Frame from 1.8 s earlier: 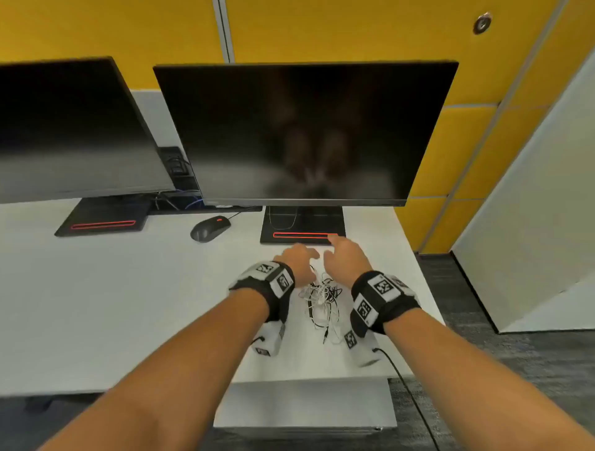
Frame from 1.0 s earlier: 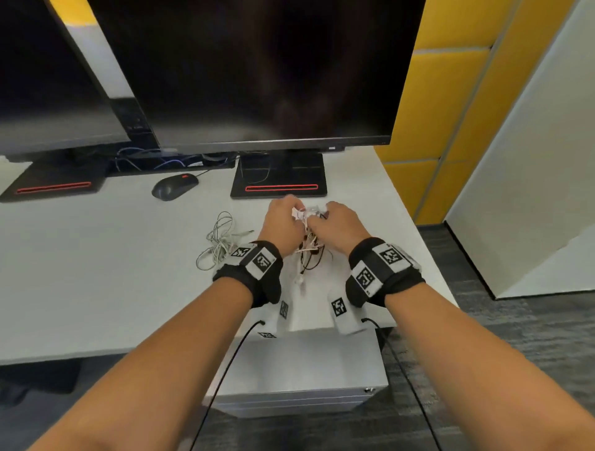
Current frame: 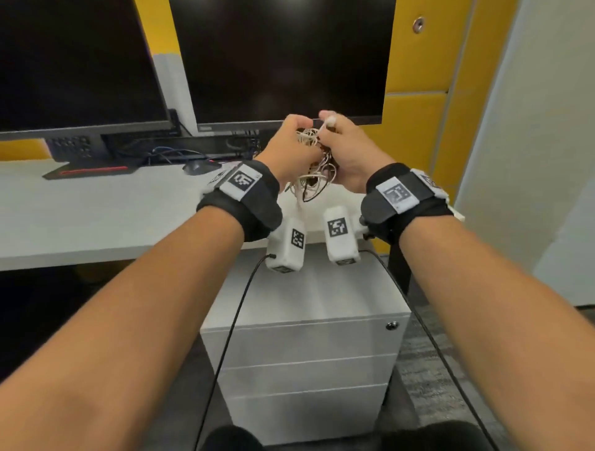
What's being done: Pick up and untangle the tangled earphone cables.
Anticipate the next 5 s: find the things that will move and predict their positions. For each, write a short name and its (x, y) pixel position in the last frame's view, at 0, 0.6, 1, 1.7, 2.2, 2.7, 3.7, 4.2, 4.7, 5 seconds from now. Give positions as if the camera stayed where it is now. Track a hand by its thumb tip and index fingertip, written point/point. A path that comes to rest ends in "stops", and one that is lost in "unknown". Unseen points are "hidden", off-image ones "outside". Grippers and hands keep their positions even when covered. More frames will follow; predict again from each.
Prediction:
tangled white and black earphone cables: (315, 160) (302, 143) (299, 147) (305, 119) (292, 109) (289, 116) (288, 117) (289, 113) (289, 117) (293, 116)
left hand: (324, 151)/(314, 127) (285, 124)/(281, 116) (292, 119)/(301, 143) (303, 106)/(310, 120) (288, 101)/(284, 98) (277, 110)/(276, 109) (286, 112)/(288, 98) (276, 111)/(269, 102) (281, 117)/(265, 97) (282, 111)/(286, 108)
right hand: (321, 133)/(317, 112) (316, 138)/(313, 141) (291, 123)/(292, 135) (297, 105)/(288, 120) (297, 98)/(284, 103) (296, 103)/(287, 111) (289, 109)/(299, 105) (307, 110)/(310, 96) (303, 100)/(301, 96) (305, 105)/(304, 105)

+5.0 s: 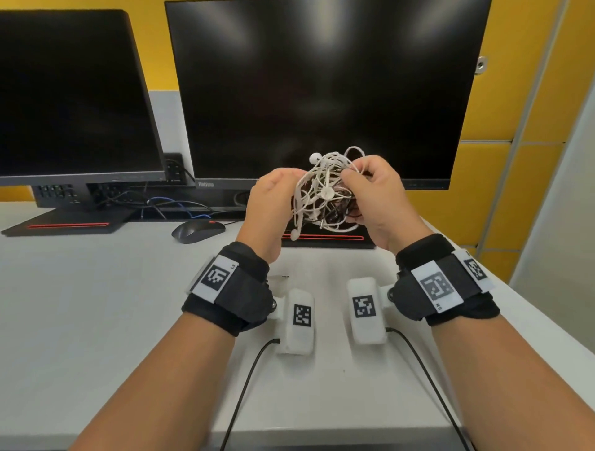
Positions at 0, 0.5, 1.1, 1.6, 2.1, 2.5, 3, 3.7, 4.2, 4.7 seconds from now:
tangled white and black earphone cables: (325, 192) (324, 185) (332, 187) (331, 181) (334, 182) (327, 196) (327, 211) (327, 209) (332, 214) (330, 209)
left hand: (308, 178)/(315, 175) (287, 174)/(282, 176) (298, 168)/(300, 150) (307, 181)/(307, 176) (297, 180)/(296, 175) (298, 184)/(293, 176) (328, 195)/(334, 174) (308, 176)/(308, 184) (301, 203)/(306, 201) (320, 198)/(308, 184)
right hand: (344, 169)/(344, 171) (359, 166)/(359, 174) (337, 179)/(337, 176) (338, 193)/(333, 154) (344, 187)/(340, 143) (323, 205)/(328, 165) (314, 214)/(322, 164) (347, 186)/(346, 182) (354, 169)/(352, 175) (359, 161)/(352, 165)

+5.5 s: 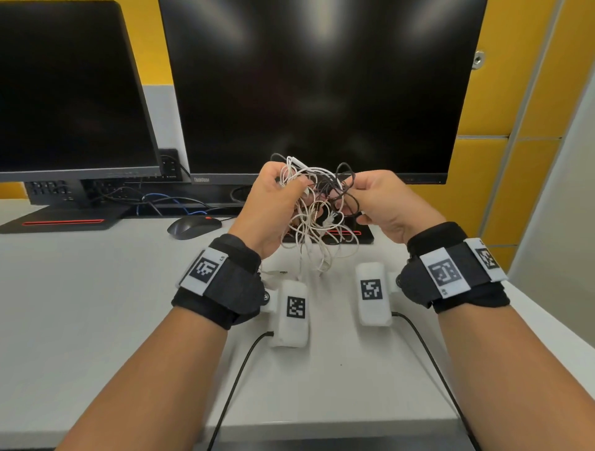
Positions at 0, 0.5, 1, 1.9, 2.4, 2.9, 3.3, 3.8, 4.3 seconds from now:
tangled white and black earphone cables: (319, 205) (323, 196) (341, 218) (318, 197) (310, 198) (315, 213) (330, 207) (350, 217) (324, 206)
left hand: (305, 179)/(302, 172) (286, 196)/(283, 182) (300, 175)/(293, 154) (276, 170)/(282, 154) (261, 176)/(271, 164) (284, 173)/(294, 172) (298, 179)/(301, 171) (335, 210)/(323, 172) (290, 179)/(296, 163)
right hand: (332, 192)/(328, 197) (383, 157)/(368, 161) (368, 154)/(355, 155) (354, 157)/(348, 179) (395, 153)/(385, 153) (356, 171)/(342, 166) (345, 172)/(344, 187) (365, 151)/(355, 151) (344, 193)/(344, 201)

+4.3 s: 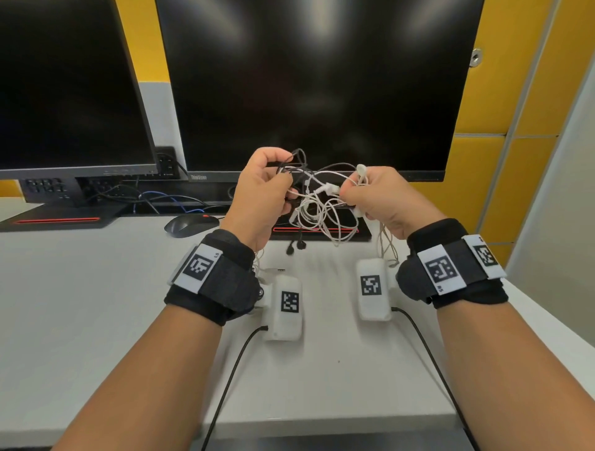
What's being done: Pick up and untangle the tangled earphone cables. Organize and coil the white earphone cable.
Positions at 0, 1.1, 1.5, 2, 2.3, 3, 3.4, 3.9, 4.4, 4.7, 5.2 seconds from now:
tangled white and black earphone cables: (322, 203) (330, 209) (341, 205) (335, 224) (333, 226) (328, 221) (327, 224) (324, 214) (319, 234) (334, 221) (337, 211)
left hand: (287, 176)/(293, 160) (313, 177)/(316, 176) (313, 197)/(310, 178) (315, 186)/(312, 189) (315, 187)/(324, 181) (311, 178)/(317, 184) (330, 193)/(331, 197) (297, 159)/(310, 175) (289, 143)/(316, 145) (321, 176)/(325, 193) (336, 206)/(334, 187)
right hand: (341, 190)/(342, 198) (326, 175)/(322, 183) (353, 159)/(346, 161) (330, 182)/(326, 173) (341, 175)/(336, 172) (358, 167)/(351, 178) (350, 143)/(341, 145) (359, 165)/(341, 152) (317, 196)/(320, 203) (352, 171)/(342, 173) (369, 139)/(356, 139)

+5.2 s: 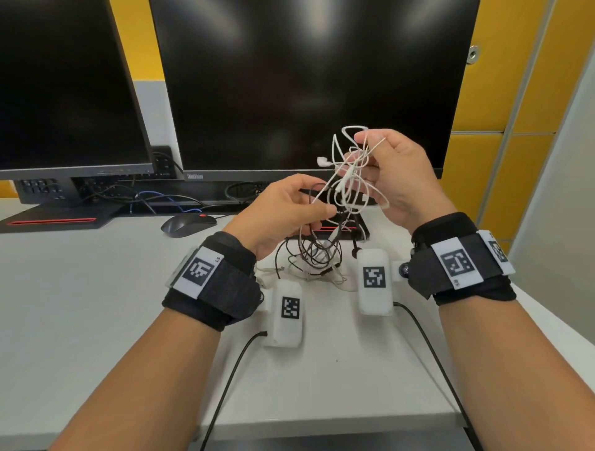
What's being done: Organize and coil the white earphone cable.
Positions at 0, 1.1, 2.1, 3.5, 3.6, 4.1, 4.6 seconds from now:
tangled white and black earphone cables: (335, 209) (326, 221) (332, 213) (314, 226) (315, 225) (326, 215) (331, 213)
left hand: (333, 205)/(331, 185) (328, 191)/(323, 198) (330, 210)/(327, 215) (287, 147)/(294, 159) (294, 151)/(303, 162) (303, 172)/(303, 172) (301, 192)/(309, 192)
right hand: (366, 136)/(353, 136) (328, 175)/(329, 158) (374, 132)/(372, 118) (324, 173)/(318, 181) (315, 174)/(308, 177) (352, 144)/(341, 153) (382, 114)/(367, 116)

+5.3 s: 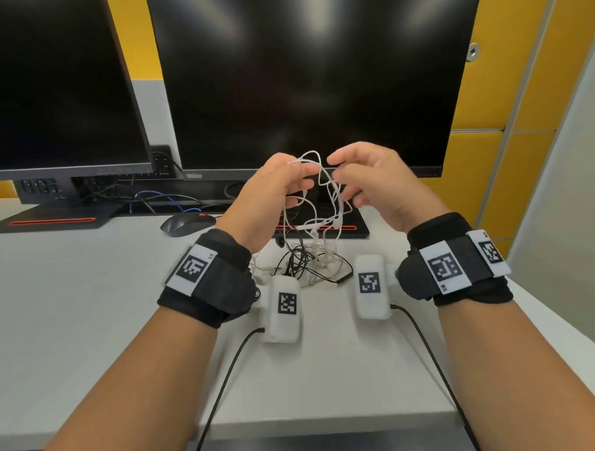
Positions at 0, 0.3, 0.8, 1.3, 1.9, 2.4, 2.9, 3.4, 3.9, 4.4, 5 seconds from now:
tangled white and black earphone cables: (314, 231) (310, 233) (321, 213) (318, 224) (318, 224) (324, 213) (322, 243) (327, 234) (334, 234) (324, 226) (327, 229)
left hand: (310, 165)/(313, 167) (302, 147)/(317, 150) (277, 165)/(279, 178) (273, 151)/(302, 192) (329, 212)/(316, 227) (295, 184)/(315, 169) (313, 177)/(323, 158) (322, 204)/(326, 198) (331, 199)/(338, 199) (313, 189)/(315, 191) (305, 196)/(301, 181)
right hand: (334, 174)/(328, 160) (312, 215)/(313, 214) (374, 154)/(377, 148) (383, 150)/(376, 161) (369, 141)/(360, 149) (379, 154)/(363, 163) (317, 170)/(316, 183) (337, 144)/(327, 153) (350, 129)/(338, 127) (340, 174)/(330, 167) (345, 177)/(343, 189)

